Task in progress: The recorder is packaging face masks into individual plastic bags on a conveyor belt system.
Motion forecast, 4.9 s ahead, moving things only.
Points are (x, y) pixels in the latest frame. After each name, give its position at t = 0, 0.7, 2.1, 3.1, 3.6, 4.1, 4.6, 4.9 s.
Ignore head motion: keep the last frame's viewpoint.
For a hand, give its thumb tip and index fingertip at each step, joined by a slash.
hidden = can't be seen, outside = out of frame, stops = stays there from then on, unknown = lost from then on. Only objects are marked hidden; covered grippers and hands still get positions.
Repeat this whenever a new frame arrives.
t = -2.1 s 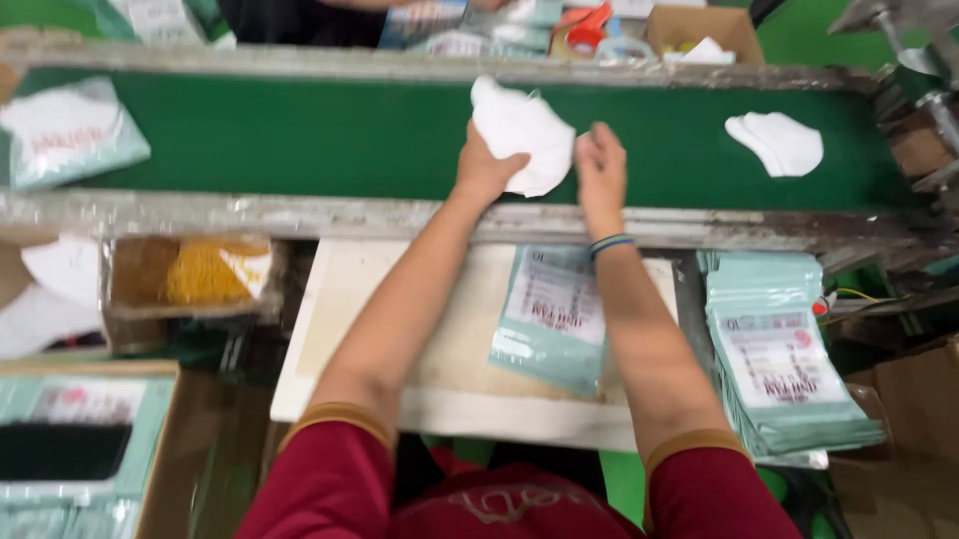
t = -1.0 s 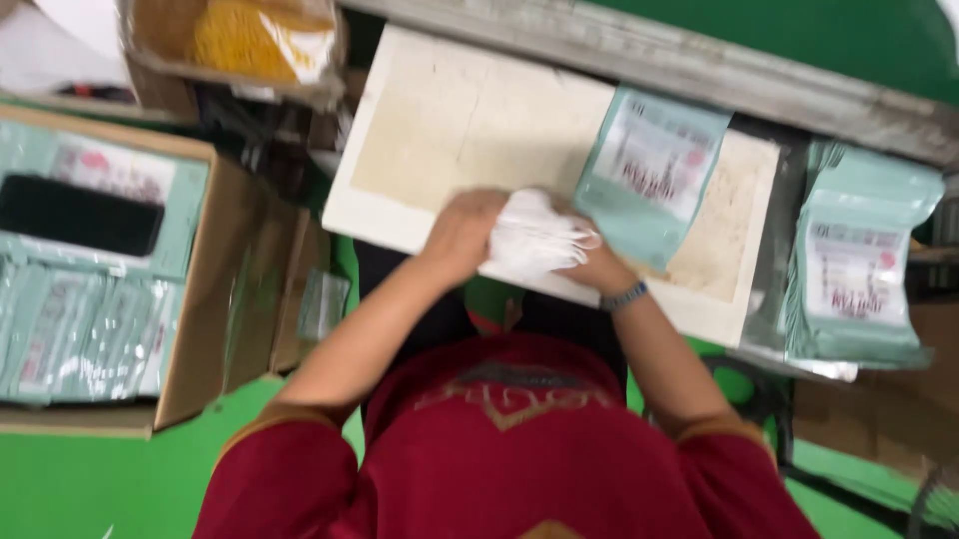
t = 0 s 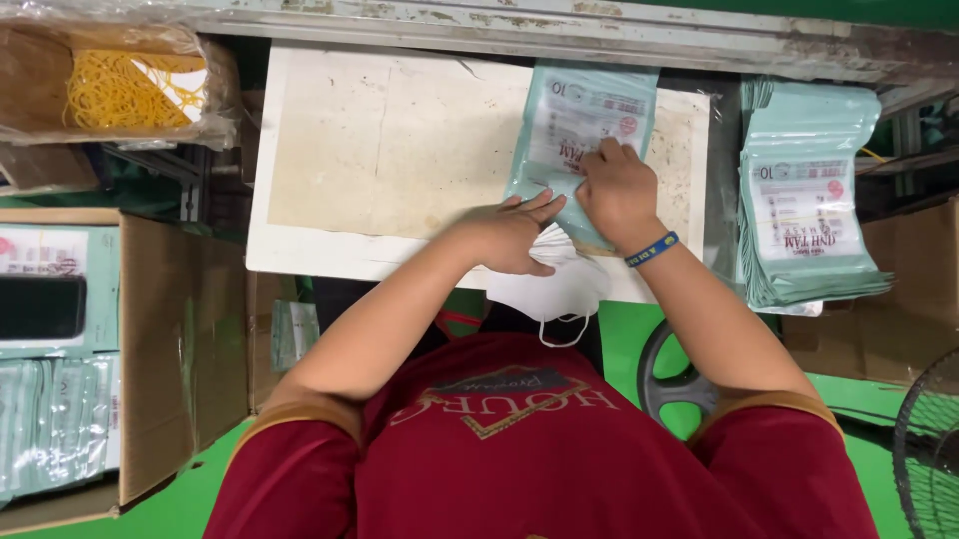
stack of white face masks: (548, 281) (484, 233) hidden (479, 333) outside stops
teal printed plastic bag: (581, 162) (558, 179) (487, 351) (467, 338) outside stops
left hand: (549, 277)/(563, 197) (465, 228)/(489, 198) (505, 333)/(512, 327) (461, 297)/(455, 300) (243, 154)/(241, 131) (375, 251)/(363, 226) (387, 243)/(378, 219) (392, 235)/(383, 211)
right hand: (583, 184)/(581, 169) (576, 169)/(557, 152) (495, 326)/(468, 288) unknown

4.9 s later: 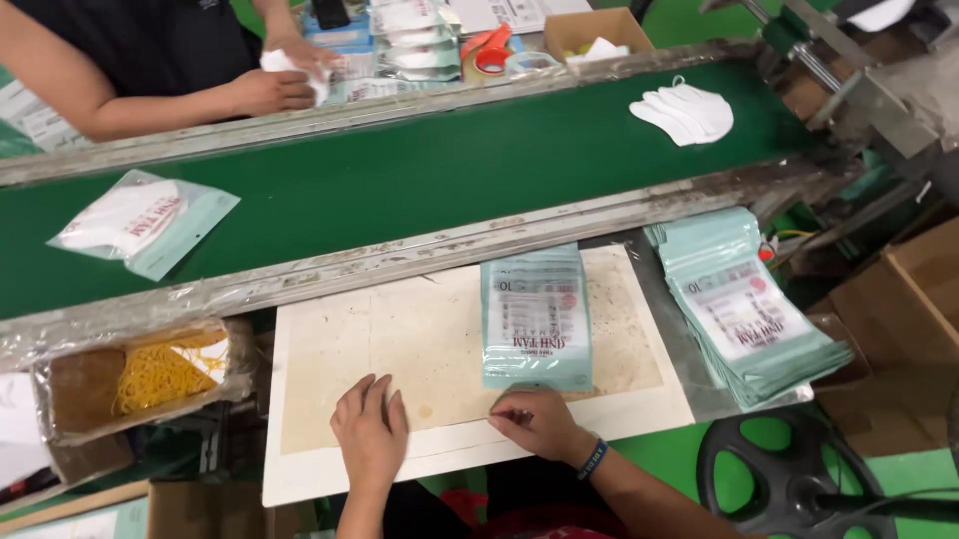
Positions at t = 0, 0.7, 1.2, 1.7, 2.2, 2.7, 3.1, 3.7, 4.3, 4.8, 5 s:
stack of white face masks: (683, 114) (683, 114) (683, 114) (683, 114) (683, 114) (683, 114) (683, 114) (582, 133) (419, 187) (431, 325) (422, 409)
left hand: (397, 398)/(387, 379) (395, 403)/(386, 384) (394, 404)/(385, 384) (393, 405)/(384, 386) (390, 405)/(382, 386) (391, 405)/(382, 387) (390, 407)/(381, 389) (398, 400)/(389, 379) (423, 186)/(377, 185) (443, 353)/(374, 257) (430, 440)/(375, 332)
right hand: (494, 420)/(496, 417) (490, 427)/(493, 426) (488, 428)/(491, 425) (488, 429)/(490, 427) (486, 428)/(488, 426) (486, 428)/(488, 426) (487, 429)/(486, 426) (595, 154)/(625, 141) (441, 219)/(451, 211) (478, 343)/(461, 316) (461, 423)/(442, 384)

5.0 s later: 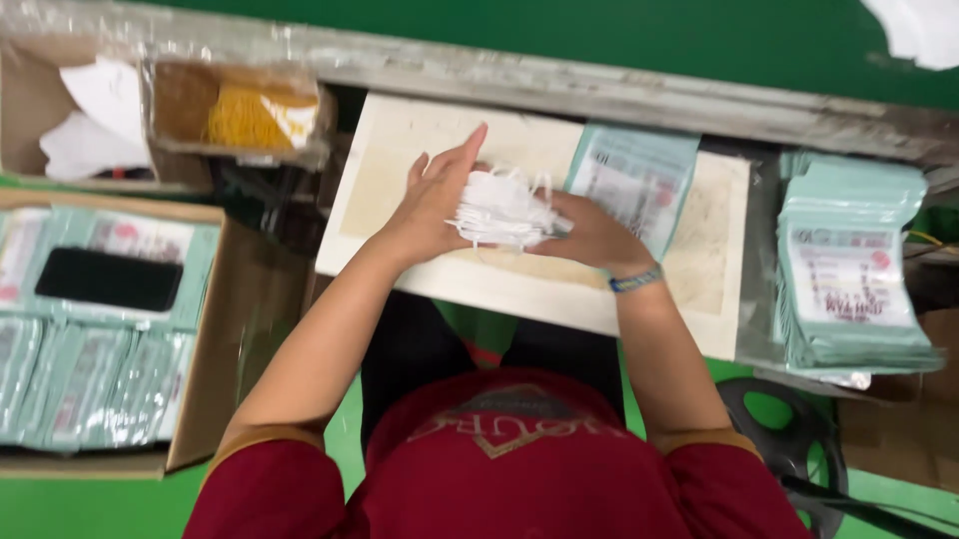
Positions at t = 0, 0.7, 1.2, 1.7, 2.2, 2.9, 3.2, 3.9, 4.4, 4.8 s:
stack of white face masks: (502, 210) (501, 260) (521, 260) (587, 316) (585, 327) (586, 307) (552, 249) (593, 211) (570, 311) (579, 308)
teal printed plastic bag: (629, 192) (629, 192) (629, 192) (638, 187) (632, 183) (618, 201) (627, 218) (582, 210) (566, 293) (574, 296)
left hand: (497, 247)/(475, 121) (491, 257)/(492, 209) (498, 308)/(498, 244) (567, 319)/(597, 253) (565, 332)/(588, 289) (561, 303)/(583, 270) (542, 242)/(550, 214) (552, 255)/(568, 235) (549, 281)/(546, 262) (563, 278)/(554, 270)
right hand: (531, 245)/(523, 203) (511, 248)/(517, 223) (511, 304)/(500, 267) (623, 258)/(628, 249) (627, 252)/(630, 242) (628, 225)/(609, 210) (607, 232)/(600, 209) (546, 281)/(545, 238) (574, 286)/(572, 267) (598, 276)/(598, 266)

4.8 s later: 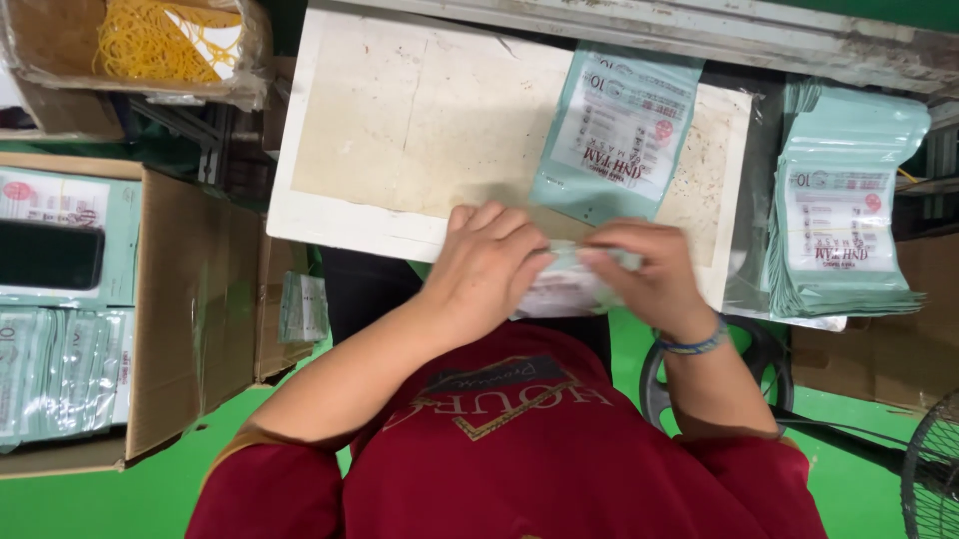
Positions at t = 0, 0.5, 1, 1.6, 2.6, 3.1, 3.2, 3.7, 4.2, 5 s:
stack of white face masks: (560, 289) outside outside stops
teal printed plastic bag: (560, 281) outside outside stops
stack of white face masks: hidden outside outside (515, 35) (480, 193) (466, 254) (475, 208) (591, 260) (548, 189) (567, 249)
teal printed plastic bag: (616, 139) (616, 139) (616, 139) (616, 139) (616, 139) (616, 139) (624, 130) (624, 133) (605, 160) (570, 243)
left hand: (549, 264)/(537, 256) (368, 7)/(380, 19) outside (501, 118)/(491, 41) (476, 228)/(468, 176) (441, 252)/(454, 225) (458, 231)/(469, 195) (573, 270)/(585, 224) (534, 216)/(540, 189) (548, 267)/(561, 258)
right hand: (581, 257)/(581, 247) outside outside (564, 94)/(553, 36) (491, 221)/(478, 182) (581, 205)/(573, 186) (603, 197)/(598, 183) (619, 175)/(621, 162) (607, 163)/(586, 154) (549, 235)/(548, 192)

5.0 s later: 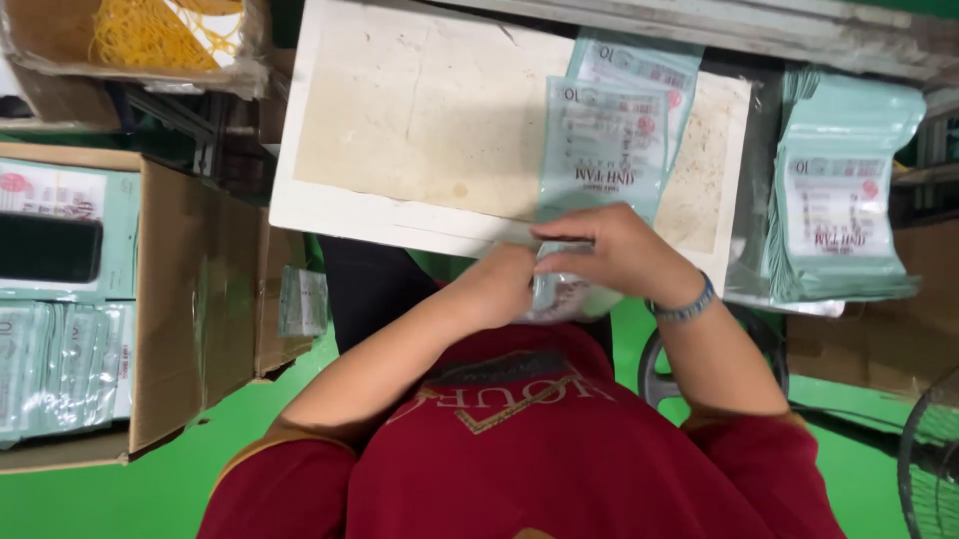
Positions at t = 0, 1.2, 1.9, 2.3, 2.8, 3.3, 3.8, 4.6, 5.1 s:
stack of white face masks: (566, 295) outside stops
teal printed plastic bag: (569, 287) outside stops
stack of white face masks: hidden outside outside (572, 20) (461, 195) (492, 182) (484, 195) (583, 280) (507, 177)
teal printed plastic bag: (602, 153) (602, 153) (602, 153) (602, 153) (602, 153) (602, 153) (602, 153) (629, 142) (627, 148)
left hand: (544, 287)/(556, 278) (380, 86)/(386, 73) outside (497, 140)/(455, 6) (470, 241)/(441, 166) (484, 238)/(462, 160) (453, 240)/(469, 201) (563, 288)/(573, 264) (517, 191)/(512, 170)
right hand: (545, 260)/(544, 217) outside outside (557, 151)/(557, 65) (460, 244)/(464, 170) (484, 231)/(476, 188) (615, 213)/(609, 186) (604, 194)/(584, 175) (564, 185)/(561, 150)

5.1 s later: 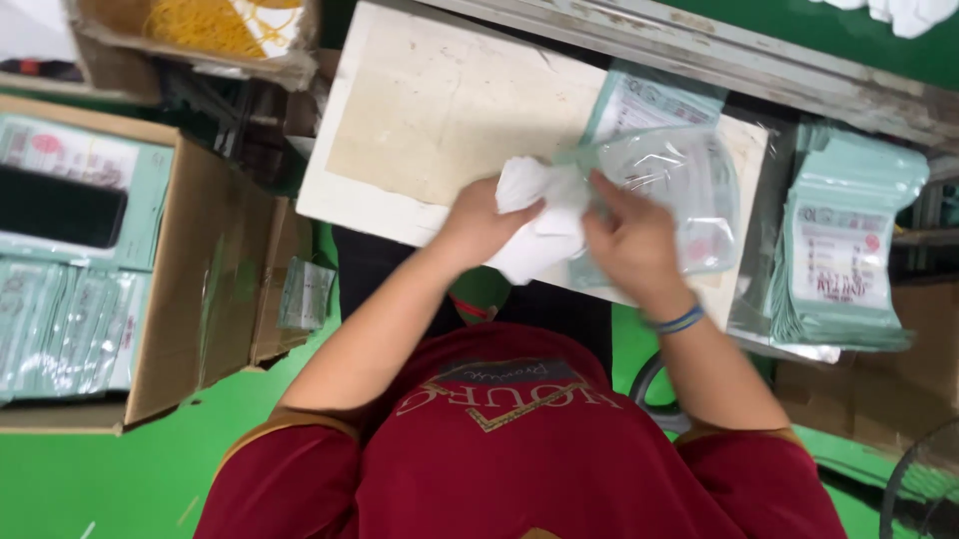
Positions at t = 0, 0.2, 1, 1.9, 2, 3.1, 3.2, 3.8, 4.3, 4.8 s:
stack of white face masks: (539, 217) (520, 224) (504, 221) (522, 241) (529, 298) outside outside outside outside hidden
teal printed plastic bag: (659, 202) (604, 197) (561, 162) (512, 244) (519, 296) outside outside outside outside hidden
stack of white face masks: (902, 13) (902, 13) (902, 13) (902, 13) (902, 13) outside outside outside (549, 64) (492, 212)
left hand: (539, 218)/(537, 196) (533, 223)/(532, 206) (509, 232)/(505, 205) (504, 274)/(518, 262) (524, 302)/(536, 283) outside/(378, 24) (414, 40)/(424, 47) outside (549, 120)/outside (497, 245)/(482, 158)
right hand: (587, 219)/(589, 185) (559, 235)/(562, 193) (530, 218)/(530, 179) (479, 316)/(471, 285) (515, 290)/(517, 234) outside outside outside (579, 154)/(595, 55) (492, 234)/(499, 184)

